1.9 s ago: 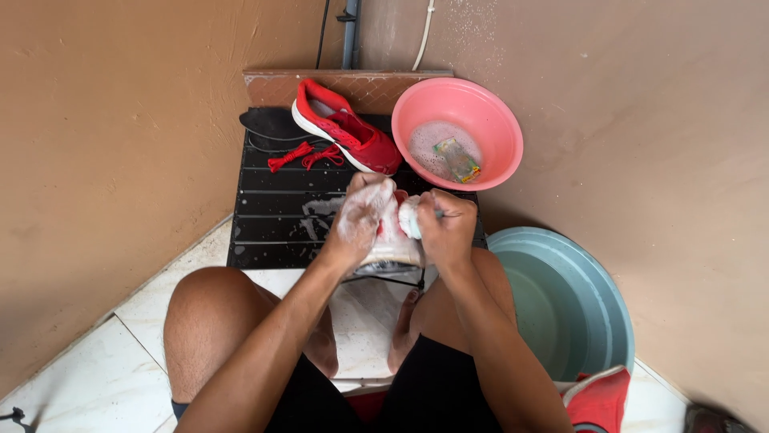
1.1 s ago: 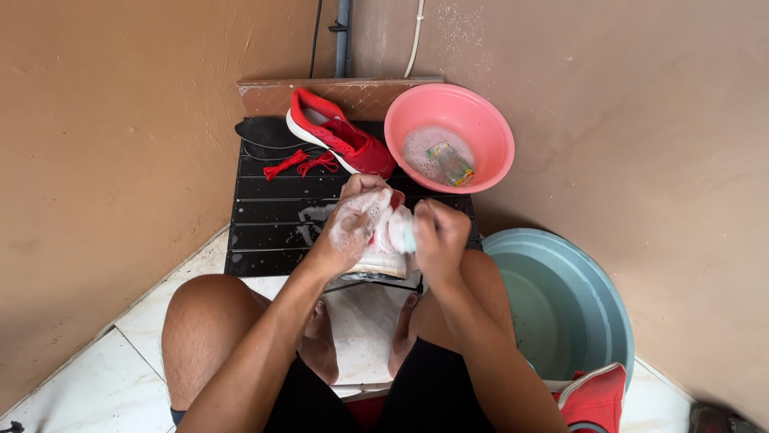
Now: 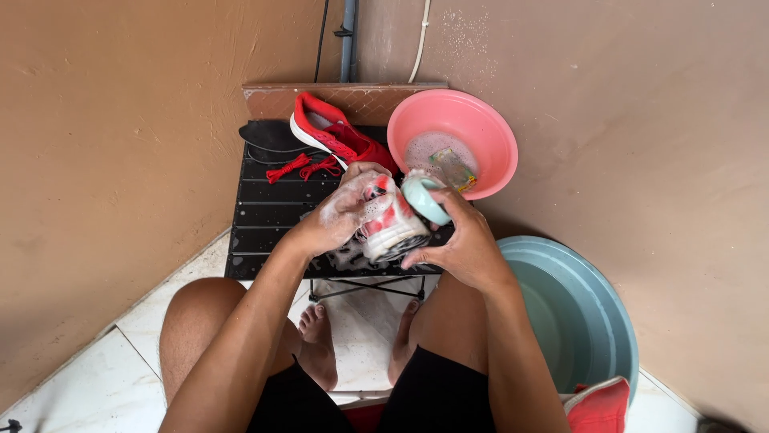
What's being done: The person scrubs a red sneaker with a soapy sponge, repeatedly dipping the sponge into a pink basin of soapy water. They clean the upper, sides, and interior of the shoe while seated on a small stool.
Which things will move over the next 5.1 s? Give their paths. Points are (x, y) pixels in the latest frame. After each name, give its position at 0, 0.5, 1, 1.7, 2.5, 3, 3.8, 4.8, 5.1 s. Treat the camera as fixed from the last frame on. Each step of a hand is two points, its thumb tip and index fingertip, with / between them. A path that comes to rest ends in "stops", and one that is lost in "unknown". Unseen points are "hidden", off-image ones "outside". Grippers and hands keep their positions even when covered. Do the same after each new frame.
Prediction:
soapy red sneaker: (387, 224) (382, 203) (374, 221) (383, 228) (394, 247) (385, 245) (363, 244) (351, 225) (355, 236)
light blue scrub brush: (424, 198) (422, 189) (397, 239) (422, 202) (416, 230) (407, 221) (380, 236) (361, 248) (362, 235)
left hand: (390, 201)/(390, 193) (419, 257)/(354, 170) (374, 247)/(361, 199) (387, 253)/(369, 198) (395, 273)/(392, 223) (396, 290)/(385, 186) (368, 205)/(374, 189) (362, 188)/(368, 172) (366, 199)/(371, 182)
right hand: (394, 268)/(420, 197) (421, 209)/(414, 204) (385, 218)/(397, 249) (439, 187)/(433, 213) (412, 207)/(414, 223) (416, 203)/(420, 227) (398, 215)/(394, 245) (358, 253)/(372, 277) (370, 223)/(373, 249)

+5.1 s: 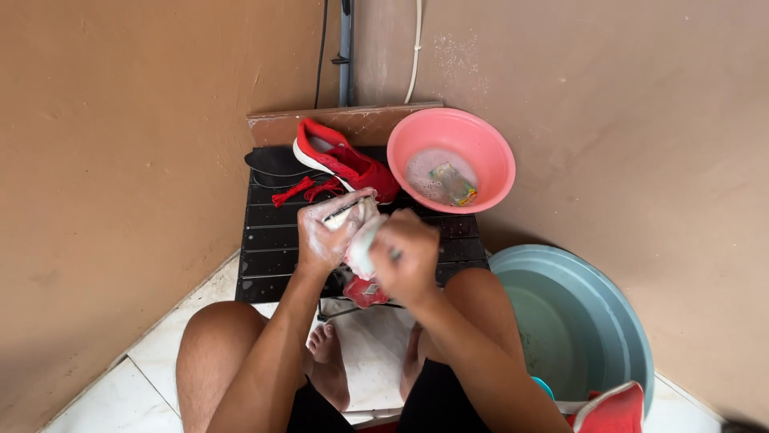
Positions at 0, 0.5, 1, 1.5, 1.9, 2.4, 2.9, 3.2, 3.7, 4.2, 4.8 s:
soapy red sneaker: (358, 247) (364, 249) (358, 253) (364, 244) (355, 243) (338, 235) (358, 240) (377, 237) (369, 246) (362, 244) (377, 238)
light blue scrub brush: (365, 245) (388, 218) (373, 252) (388, 225) (370, 248) (418, 182) (432, 173) (399, 175) (382, 206) (431, 190) (410, 185)
left hand: (367, 210)/(372, 194) (365, 212)/(370, 194) (368, 214)/(370, 196) (368, 204)/(372, 187) (355, 202)/(361, 185) (306, 179)/(310, 169) (288, 233)/(297, 225) (311, 220)/(314, 228) (336, 227)/(331, 223) (410, 274)/(420, 215) (360, 240)/(357, 219)
right hand: (372, 233)/(376, 258) (394, 209)/(395, 224) (384, 233)/(387, 260) (399, 212)/(397, 232) (378, 237)/(382, 258) (430, 160)/(425, 178) (423, 179)/(434, 175) (398, 166)/(400, 171) (377, 198)/(383, 207) (444, 173)/(437, 182) (406, 190)/(410, 187)

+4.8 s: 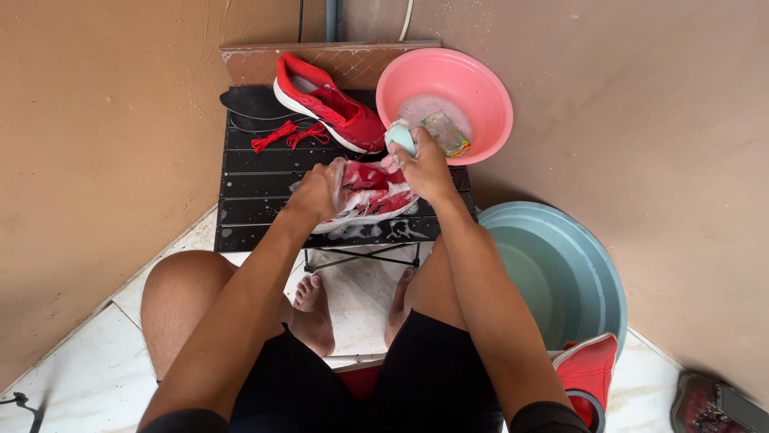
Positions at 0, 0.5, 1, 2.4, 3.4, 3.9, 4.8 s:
soapy red sneaker: (367, 196) (359, 210) (353, 210) (345, 213) (335, 207) (345, 202) (343, 206)
light blue scrub brush: (401, 138) (386, 178) (371, 178) (353, 172) (334, 196) (346, 195) (347, 178)
left hand: (348, 197)/(345, 175) (356, 183)/(352, 185) (334, 178)/(343, 177) (339, 173)/(357, 164) (336, 172)/(347, 166) (330, 174)/(338, 165) (326, 174)/(333, 165)
right hand: (397, 144)/(402, 141) (380, 171)/(389, 178) (362, 171)/(372, 181) (348, 160)/(355, 175) (323, 214)/(337, 210) (335, 205)/(343, 208) (338, 177)/(350, 180)

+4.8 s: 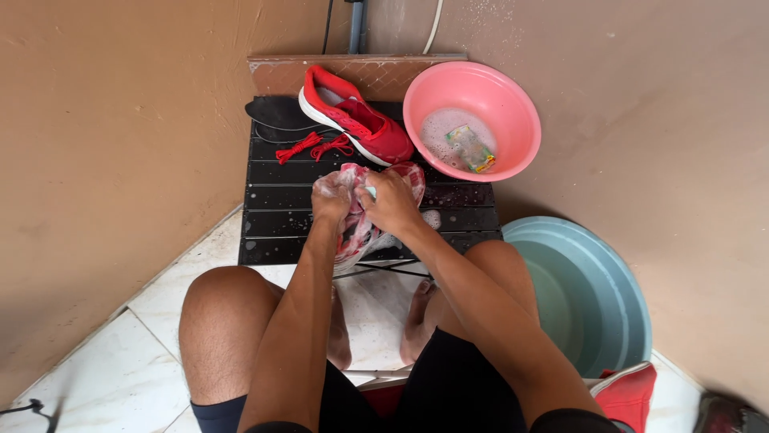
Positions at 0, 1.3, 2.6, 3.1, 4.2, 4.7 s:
soapy red sneaker: (361, 219) (378, 217) (381, 211) (379, 213) (369, 208) (364, 214)
light blue scrub brush: (367, 192) (382, 173) (397, 162) (398, 172) (453, 137) (379, 168)
left hand: (344, 187)/(351, 177) (388, 191)/(371, 139) (377, 203)/(384, 192) (376, 203)/(388, 194) (366, 185)/(361, 187) (356, 189)/(363, 191)
right hand: (357, 191)/(370, 194) (372, 171)/(380, 183) (382, 167)/(396, 172) (381, 184)/(390, 183) (435, 152)/(444, 154) (377, 153)/(388, 173)

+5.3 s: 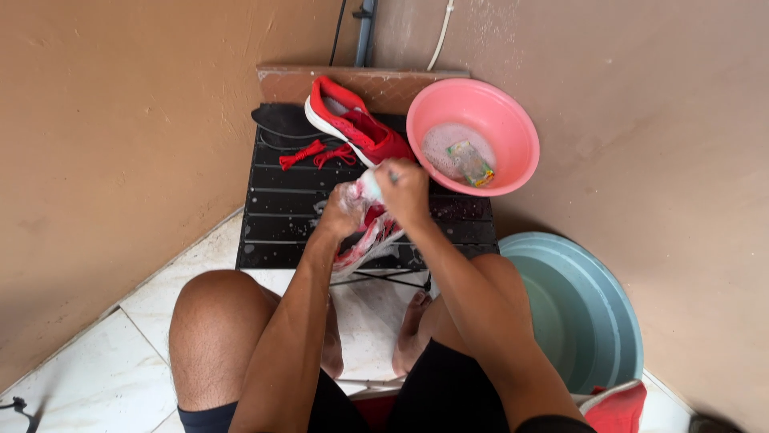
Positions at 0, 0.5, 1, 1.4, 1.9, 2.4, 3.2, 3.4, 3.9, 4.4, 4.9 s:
light blue scrub brush: (375, 184) (383, 195) (395, 189) (394, 196) (364, 202) (391, 189) (379, 194) (361, 203) (386, 183) (425, 160) (458, 143)
left hand: (362, 201)/(370, 204) (374, 194)/(367, 201) (375, 178)/(372, 194) (361, 178)/(366, 191) (358, 182)/(373, 185) (362, 182)/(376, 190) (353, 181)/(361, 186) (358, 180)/(365, 186) (369, 187)/(377, 187) (396, 191)/(390, 184) (356, 233)/(355, 155)
right hand: (379, 167)/(382, 180) (388, 176)/(390, 193) (398, 170)/(401, 190) (395, 181)/(401, 202) (362, 183)/(364, 207) (388, 174)/(393, 193) (376, 179)/(383, 199) (361, 190)/(371, 209) (392, 168)/(394, 189) (443, 148)/(429, 161) (454, 148)/(461, 144)

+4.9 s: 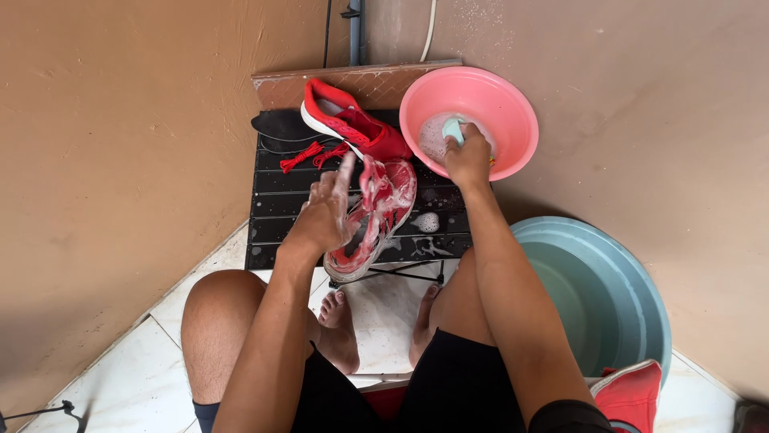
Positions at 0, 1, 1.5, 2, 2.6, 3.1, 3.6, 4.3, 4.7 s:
light blue scrub brush: (453, 131) (447, 149) (456, 157) (456, 157) (456, 157) (454, 143) (401, 154) (377, 180) (342, 205)
left hand: (354, 228)/(347, 152) (363, 189)/(339, 179) (368, 226)/(372, 200) (344, 207)/(350, 207) (343, 197)/(346, 195) (350, 197)/(350, 199) (347, 194)/(350, 196) (354, 194)/(355, 199) (342, 198)/(355, 192)
right hand: (451, 137)/(457, 132) (441, 155)/(452, 144) (368, 239)/(354, 167) (370, 214)/(353, 204) (383, 227)/(354, 218) (446, 153)/(454, 146) (415, 151)/(412, 151) (369, 180)/(377, 183) (343, 214)/(345, 214)

